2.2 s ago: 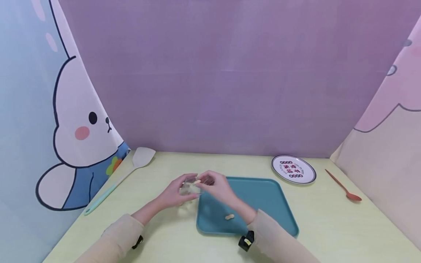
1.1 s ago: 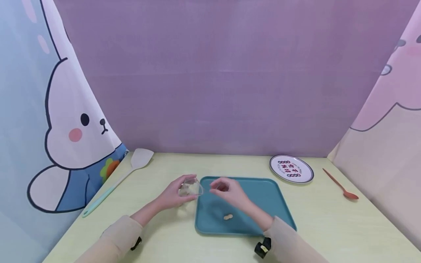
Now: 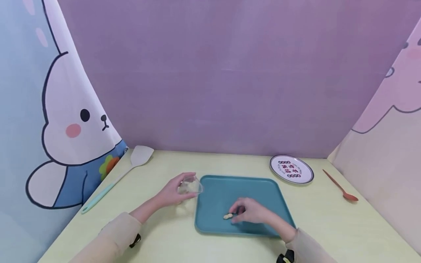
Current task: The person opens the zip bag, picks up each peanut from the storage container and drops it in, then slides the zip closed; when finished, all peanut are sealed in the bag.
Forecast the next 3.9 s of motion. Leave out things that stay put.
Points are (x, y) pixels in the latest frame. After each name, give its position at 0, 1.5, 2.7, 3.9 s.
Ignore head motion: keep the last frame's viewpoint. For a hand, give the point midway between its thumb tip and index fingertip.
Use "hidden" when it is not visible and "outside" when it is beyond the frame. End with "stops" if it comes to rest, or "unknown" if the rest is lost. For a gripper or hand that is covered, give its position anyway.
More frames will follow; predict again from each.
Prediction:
peanut in shell: (228, 216) (227, 202) (198, 183) hidden
right hand: (229, 218) (228, 204) (199, 183) (199, 186)

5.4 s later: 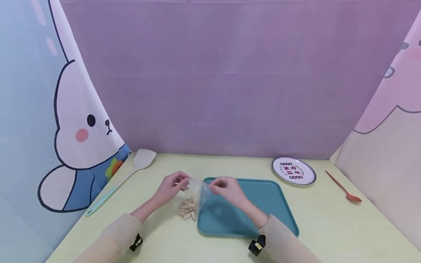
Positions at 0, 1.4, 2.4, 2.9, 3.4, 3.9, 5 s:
clear zip bag: (192, 199) (213, 183) (211, 190) (210, 195) (211, 196) (214, 191) (215, 188)
left hand: (188, 180) (197, 172) (203, 175) (204, 176) (205, 179) (207, 176) (203, 172)
right hand: (207, 188) (223, 168) (217, 168) (207, 177) (207, 179) (211, 176) (222, 175)

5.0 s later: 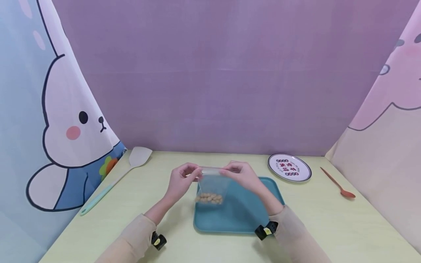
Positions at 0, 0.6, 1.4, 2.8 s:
clear zip bag: (212, 186) (211, 186) (210, 185) (176, 198)
left hand: (200, 170) (198, 170) (195, 168) (163, 177)
right hand: (219, 173) (224, 173) (222, 171) (188, 179)

